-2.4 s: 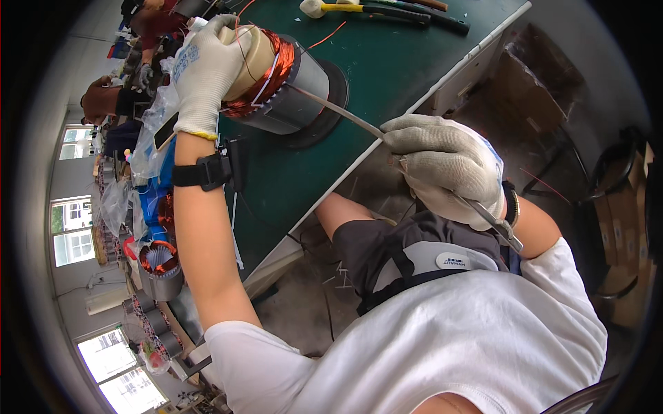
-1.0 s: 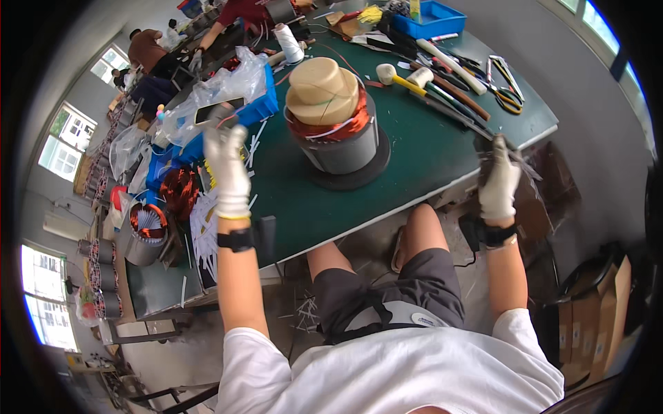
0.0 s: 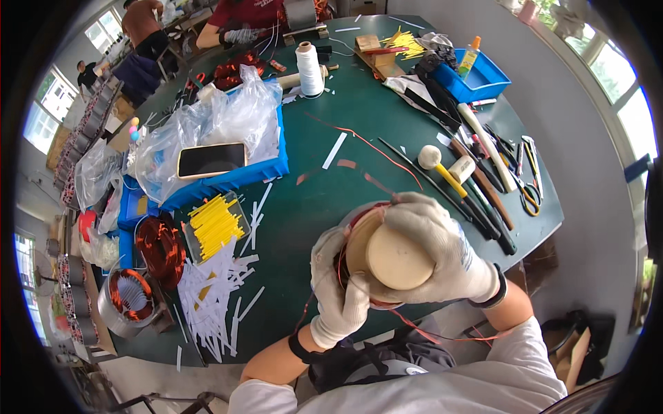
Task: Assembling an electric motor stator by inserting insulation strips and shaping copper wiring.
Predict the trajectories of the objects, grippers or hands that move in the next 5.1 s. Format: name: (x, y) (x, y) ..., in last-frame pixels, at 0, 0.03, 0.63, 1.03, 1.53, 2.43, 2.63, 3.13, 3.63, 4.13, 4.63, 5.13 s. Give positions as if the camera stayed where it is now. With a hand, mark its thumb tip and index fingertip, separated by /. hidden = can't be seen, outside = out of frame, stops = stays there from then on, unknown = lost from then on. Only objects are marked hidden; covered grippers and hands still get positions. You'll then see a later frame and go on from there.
grey motor stator with copper windings: (365, 259) (364, 258) (387, 249) (387, 246) (384, 248) (377, 251) (397, 246) (375, 254) (382, 248) (382, 253) (381, 247) (381, 236)
beige stepped shaping plug: (390, 255) (390, 255) (402, 78) (375, 96) stops
left hand: (360, 270)/(341, 230) (355, 269)/(343, 234) (349, 243)/(357, 238) (345, 240)/(352, 241) (295, 307)/(299, 311) (443, 367)/(492, 317) (400, 298)/(418, 222) (295, 263)/(285, 234) (309, 271)/(319, 272) (354, 258)/(330, 286) (305, 270)/(322, 285) (337, 237)/(347, 241)
right hand: (383, 279)/(385, 210) (383, 282)/(385, 213) (400, 70)/(418, 46) (372, 103)/(383, 73) (422, 249)/(418, 233) (399, 257)/(401, 230) (408, 287)/(410, 277) (391, 246)/(387, 241) (358, 303)/(368, 258) (432, 250)/(444, 252) (348, 296)/(374, 280) (403, 203)/(413, 216)

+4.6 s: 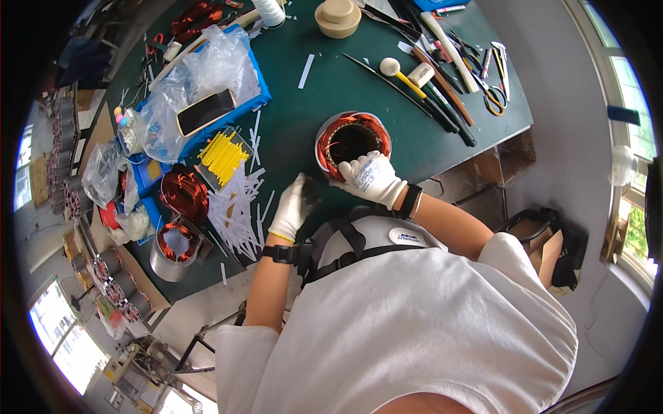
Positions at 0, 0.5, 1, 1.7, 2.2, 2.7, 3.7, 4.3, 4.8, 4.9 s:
grey motor stator with copper windings: (353, 147) (350, 141) (347, 145) (347, 162) (356, 155) stops
black round turntable base: hidden hidden hidden (350, 135) (358, 139) (344, 150) stops
brown-framed chair with blue cloth: hidden hidden hidden hidden hidden (439, 262) hidden (330, 270) (329, 264) (329, 263)
left hand: (302, 172)/(316, 179) (319, 148)/(327, 147) (367, 179)/(361, 162) (350, 200)/(352, 189) (364, 196)/(365, 179) (291, 246)/(293, 240) (317, 303)/(320, 303) (332, 275)/(335, 274) (282, 326)/(284, 328) (292, 331)/(292, 334)
right hand: (335, 186)/(352, 171) (363, 117)/(374, 123) (390, 164)/(383, 161) (382, 141)/(384, 139) (384, 146)/(382, 138) (421, 272)/(437, 266) (418, 233)/(417, 232) (453, 232)/(453, 230) (498, 246)/(499, 245) (495, 248)/(496, 247)

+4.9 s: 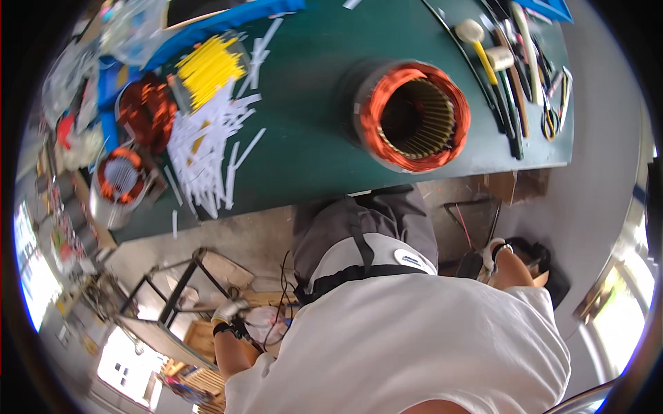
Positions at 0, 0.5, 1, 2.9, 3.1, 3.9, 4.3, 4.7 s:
small bunch of white insulation strips: hidden hidden hidden (241, 163) (247, 164) (251, 178) (258, 180) (251, 183)
brown-framed chair with blue cloth: (305, 230) (300, 226) (303, 224) (299, 262) stops
left hand: (245, 304)/(244, 307) (310, 246)/(304, 237) (310, 238)/(306, 231) (238, 183)/(225, 175) (238, 184)/(234, 177) (268, 207)/(241, 194) (276, 210)/(239, 192) (271, 207)/(238, 192)
right hand: (489, 270)/(489, 268) (426, 224)/(428, 223) (417, 208)/(416, 201) unknown

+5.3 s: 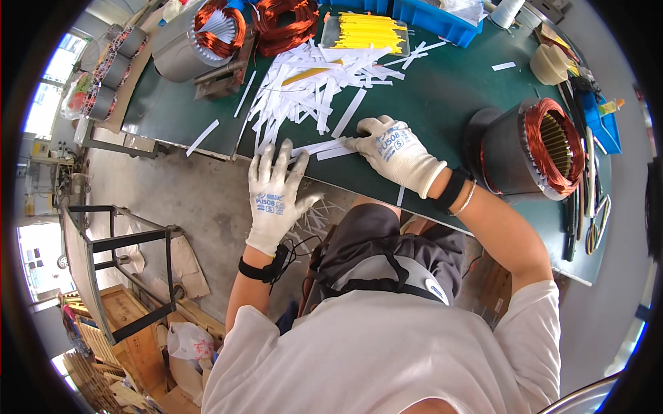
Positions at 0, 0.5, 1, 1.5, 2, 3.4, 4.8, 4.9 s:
small bunch of white insulation strips: (325, 149) (360, 150) (342, 179) (291, 151) (331, 123) (450, 194) (487, 204) (488, 201)
left hand: (318, 196)/(302, 154) (348, 197)/(342, 153) (315, 191)/(322, 182) (289, 163)/(294, 158) (332, 150)/(333, 141) (445, 207)/(447, 213) (487, 222)/(478, 231) (487, 220)/(479, 228)
right hand: (366, 150)/(350, 142) (398, 170)/(389, 150) (402, 174)/(409, 138) (468, 248)/(468, 235) (466, 233)/(474, 199) (464, 196)/(467, 189) (557, 195)/(564, 181) (555, 195)/(560, 182)

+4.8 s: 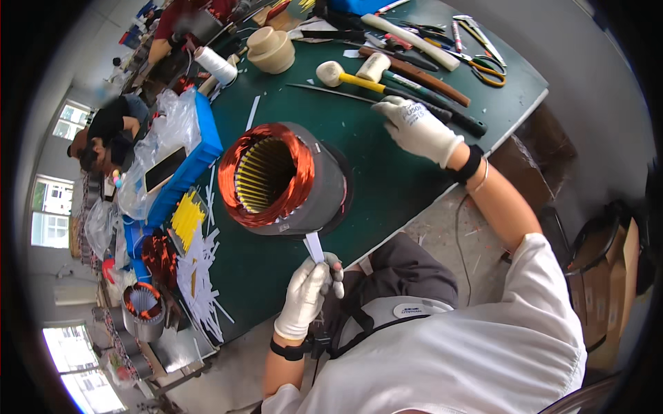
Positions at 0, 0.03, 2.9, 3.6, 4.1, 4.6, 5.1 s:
long thin metal tool: (337, 92) (342, 94) (416, 139) (413, 216) (419, 218) (381, 204) (394, 222)
small bunch of white insulation strips: (315, 250) (312, 249) (322, 189) (330, 174) (337, 175) (338, 182) (310, 202)
left hand: (326, 265)/(338, 269) (323, 264)/(336, 267) (291, 220)/(295, 213) (303, 211)/(303, 201) (308, 208)/(313, 202) (305, 209)/(312, 208) (275, 219)/(279, 215)
right hand: (386, 126)/(376, 106) (389, 124)/(380, 109) (418, 163)/(403, 148) (473, 236)/(440, 211) (505, 253)/(483, 222) (438, 223)/(412, 205) (460, 247)/(439, 232)

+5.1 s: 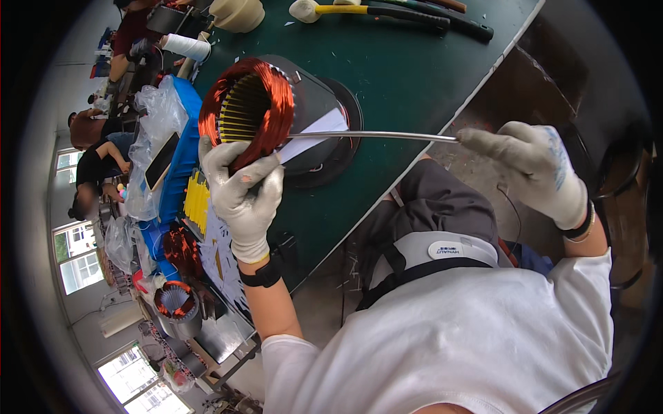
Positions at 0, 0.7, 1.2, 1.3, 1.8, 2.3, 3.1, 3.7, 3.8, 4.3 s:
grey motor stator with copper windings: (266, 114) (275, 115) (269, 112) (270, 112) (277, 111) (266, 113) (281, 111) (270, 111) (275, 108) (288, 114)
long thin metal tool: (414, 136) (411, 77) (397, 111) (404, 121) (441, 92) (386, 103) (442, 76) (388, 104) (393, 104) (477, 69)
small bunch of white insulation strips: (311, 137) (300, 89) (313, 106) (312, 110) (304, 87) (323, 104) (305, 81) (324, 97) (316, 98) (296, 118)
left hand: (276, 167)/(278, 160) (295, 138)/(295, 128) (286, 152)/(295, 145) (280, 157)/(288, 149) (295, 129)/(290, 122) (295, 153)/(297, 145) (299, 117)/(300, 117) (299, 147)/(306, 137) (291, 148)/(299, 135) (259, 157)/(253, 152)
right hand: (496, 159)/(470, 143) (503, 97)/(466, 83) (454, 123)/(431, 105) (459, 129)/(431, 113) (521, 115)/(498, 90) (444, 108)/(424, 95) (520, 112)/(496, 88) (441, 105)/(420, 88) (452, 118)/(433, 105) (551, 122)/(539, 99)

